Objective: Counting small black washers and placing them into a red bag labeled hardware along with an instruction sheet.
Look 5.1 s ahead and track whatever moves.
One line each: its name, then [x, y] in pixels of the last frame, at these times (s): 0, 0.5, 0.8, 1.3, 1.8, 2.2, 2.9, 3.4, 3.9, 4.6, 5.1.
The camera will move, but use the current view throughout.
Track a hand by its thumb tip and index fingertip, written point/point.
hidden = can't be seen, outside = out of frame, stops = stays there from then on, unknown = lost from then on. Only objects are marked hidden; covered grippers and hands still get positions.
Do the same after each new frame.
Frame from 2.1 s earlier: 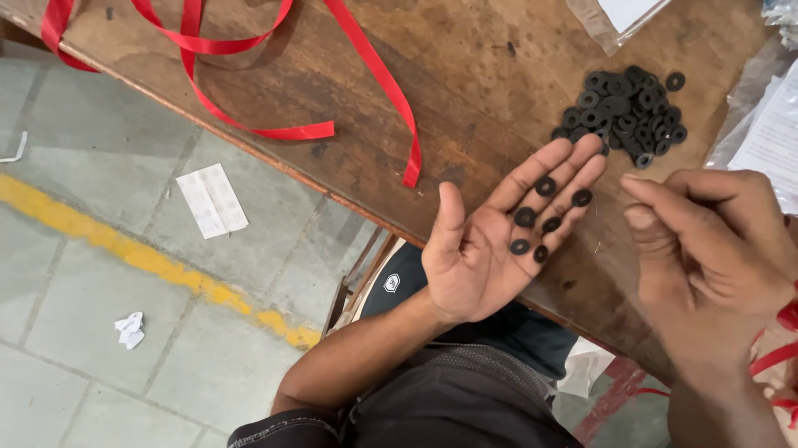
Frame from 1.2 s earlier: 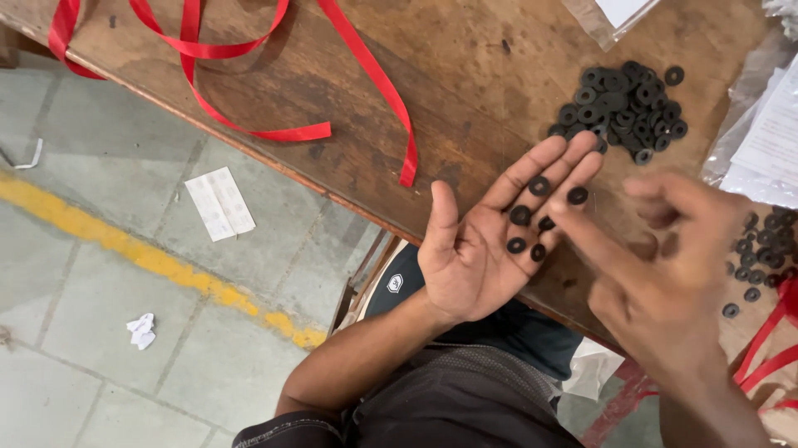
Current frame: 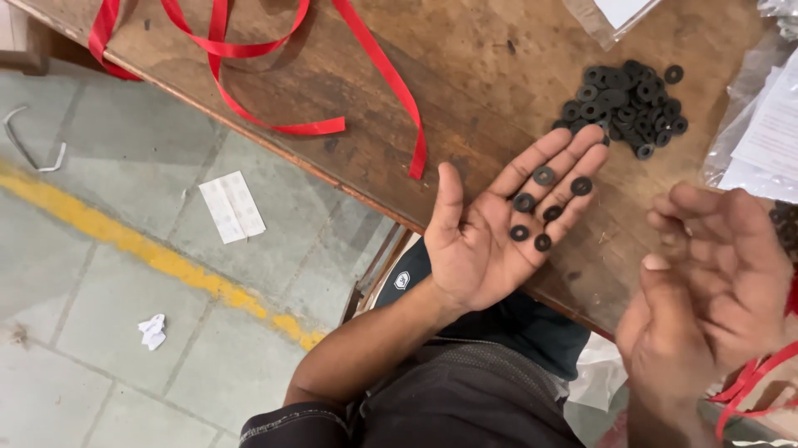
handful of black washers: [544, 210] [557, 232] [557, 224] [558, 213] [554, 199] [523, 214] [526, 198] [530, 236] [600, 274] [546, 207] hidden
red hardware bag: hidden hidden hidden hidden hidden hidden outside outside [465, 142] [497, 109] [557, 72]
left hand: [439, 156]/[566, 130] [497, 204]/[575, 217] [580, 261]/[654, 214] [492, 37]/outside outside outside unknown
right hand: [649, 260]/[708, 208] [661, 219]/[622, 169] [609, 206]/[571, 182] [605, 177]/[559, 163] [607, 154]/[546, 135] [568, 167]/[508, 152] [572, 156]/[512, 145] [572, 191]/[509, 183] [667, 235]/[588, 210] [621, 137]/[558, 138] outside

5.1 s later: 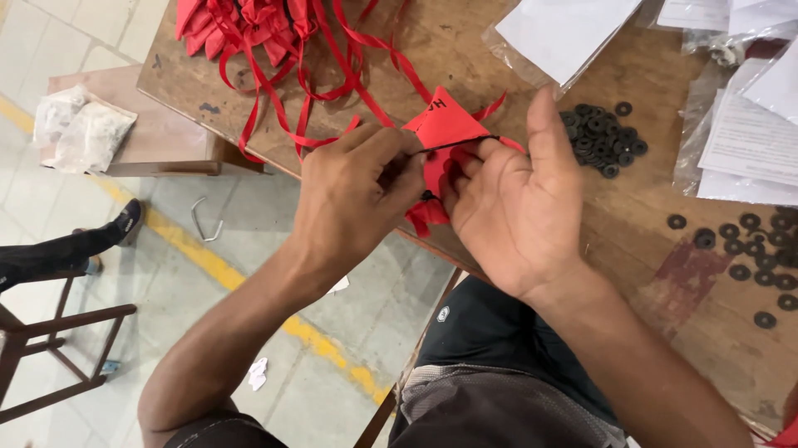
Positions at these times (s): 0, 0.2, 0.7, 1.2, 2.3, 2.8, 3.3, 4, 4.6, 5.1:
red hardware bag: [446, 139] [445, 141] [442, 154] [456, 167] [488, 179] [488, 183] [462, 178] stops
instruction sheet in plastic sleeve: hidden hidden hidden hidden hidden hidden hidden [626, 253] [664, 272] [651, 290]
left hand: [416, 166]/[416, 145] [415, 168]/[412, 152] [408, 174]/[409, 160] [421, 179]/[418, 167] [478, 245]/[479, 236] [477, 246]/[476, 237] [608, 283]/[561, 184] [535, 189]/[627, 197] [624, 270]/[662, 230] [566, 273]/[586, 287]
right hand: [559, 90]/[432, 113] [554, 96]/[435, 117] [531, 174]/[463, 177] [549, 214]/[474, 202] unknown

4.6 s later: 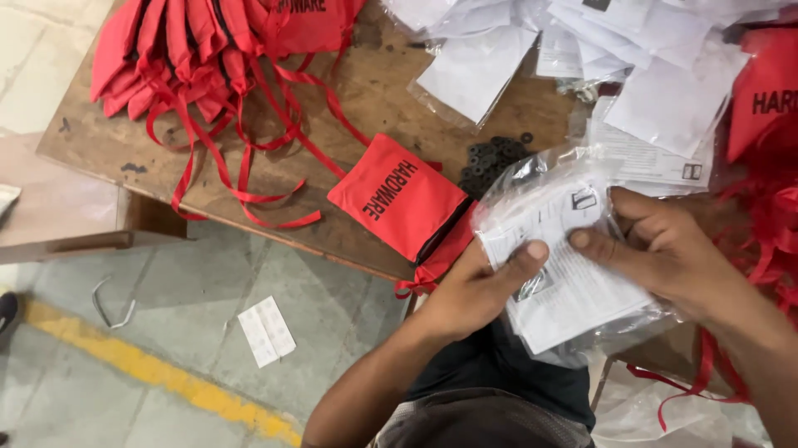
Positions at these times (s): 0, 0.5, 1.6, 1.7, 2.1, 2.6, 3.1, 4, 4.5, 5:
red hardware bag: [401, 205] [401, 205] [411, 180] [409, 179] [406, 183] [405, 185] [402, 181] [423, 218] [414, 219] [409, 222]
instruction sheet in plastic sleeve: [564, 259] [561, 270] [476, 248] [476, 240] [466, 241] [465, 250] [471, 219] hidden hidden hidden
left hand: [540, 254]/[558, 222] [496, 271]/[515, 276] [444, 212]/[440, 202] [444, 211]/[439, 202] [440, 213]/[435, 204] [438, 220]/[436, 209] [439, 222]/[439, 195] [453, 242]/[449, 193] [395, 251]/[404, 228] [445, 297]/[420, 268]
right hand: [596, 252]/[581, 229] [636, 313]/[603, 254] [478, 247]/[472, 225] [482, 236]/[473, 218] [471, 233]/[468, 205] [457, 230]/[451, 213] [460, 235]/[482, 190] [471, 265]/[461, 248] [440, 301]/[438, 273] [453, 292]/[437, 274]

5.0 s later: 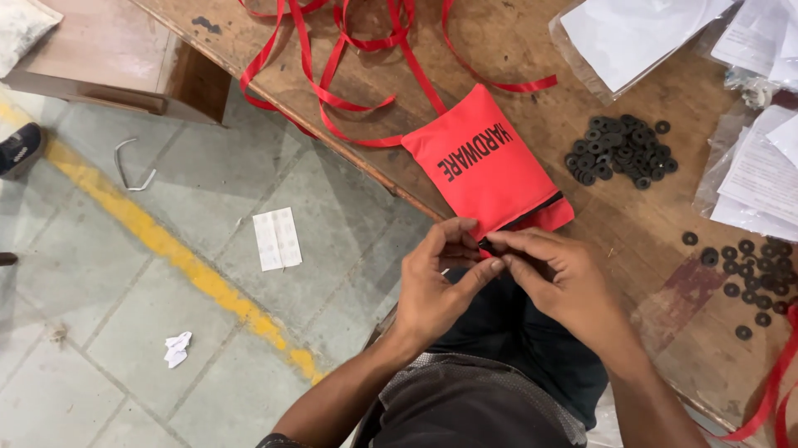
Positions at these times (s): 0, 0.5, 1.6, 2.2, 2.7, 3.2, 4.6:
red hardware bag: [489, 168] [490, 161] outside outside outside hidden hidden
left hand: [497, 262]/[477, 223] [481, 253]/[480, 227] [499, 337]/[520, 318] [689, 420]/[703, 412] outside [613, 340]/[623, 336] [534, 209]/[593, 221]
right hand: [506, 259]/[493, 234] [496, 248]/[492, 232] outside outside unknown

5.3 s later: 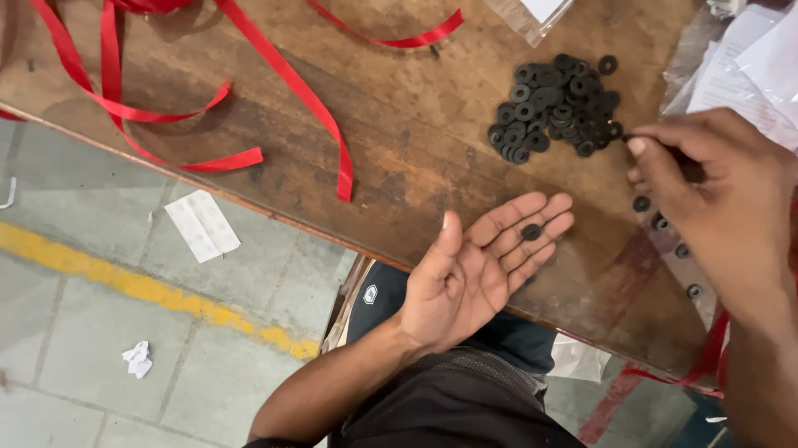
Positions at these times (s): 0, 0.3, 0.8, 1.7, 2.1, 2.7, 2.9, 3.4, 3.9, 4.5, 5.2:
small black washer: [627, 138] [529, 263] [521, 261] [520, 265] [519, 262] [525, 267] stops
small black washer: hidden hidden hidden [556, 229] [544, 236] [554, 241] [546, 242] stops
small black washer: hidden hidden hidden hidden hidden hidden hidden [620, 125] [567, 182] [504, 249] [507, 252]
left hand: [445, 208]/[542, 194] [436, 204]/[538, 186] [426, 201]/[537, 181] [428, 207]/[539, 185] stops
right hand: [635, 149]/[633, 132] [554, 278]/[551, 259] [633, 228]/[637, 213] [578, 232]/[574, 204] [591, 256]/[597, 227] [577, 257]/[577, 227] [583, 256]/[577, 232] [629, 138]/[633, 107] [562, 265]/[555, 241] [627, 209]/[627, 192] [618, 145]/[624, 112]

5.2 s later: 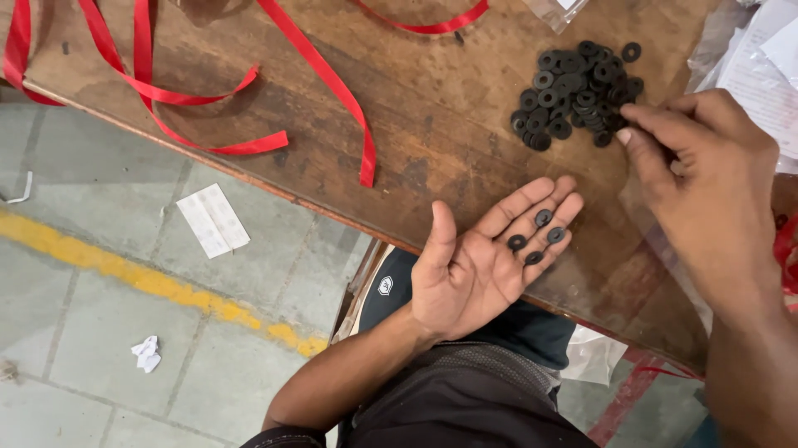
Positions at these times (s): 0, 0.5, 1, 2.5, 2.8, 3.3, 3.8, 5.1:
small black washer: hidden [634, 108] [624, 106] hidden [495, 258] [495, 260] [488, 259] hidden
left hand: [433, 197]/[552, 179] [432, 199]/[549, 179] [424, 199]/[542, 174] [415, 196]/[544, 171] [415, 194]/[552, 174] [414, 196]/[558, 181] [406, 196]/[547, 175] [509, 252]/[609, 219]
right hand: [627, 137]/[634, 104] [644, 127]/[642, 105] [584, 247]/[588, 227] [571, 249]/[568, 231] [531, 274]/[523, 240] [538, 311]/[504, 272] [550, 297]/[522, 251] [606, 178]/[543, 178]

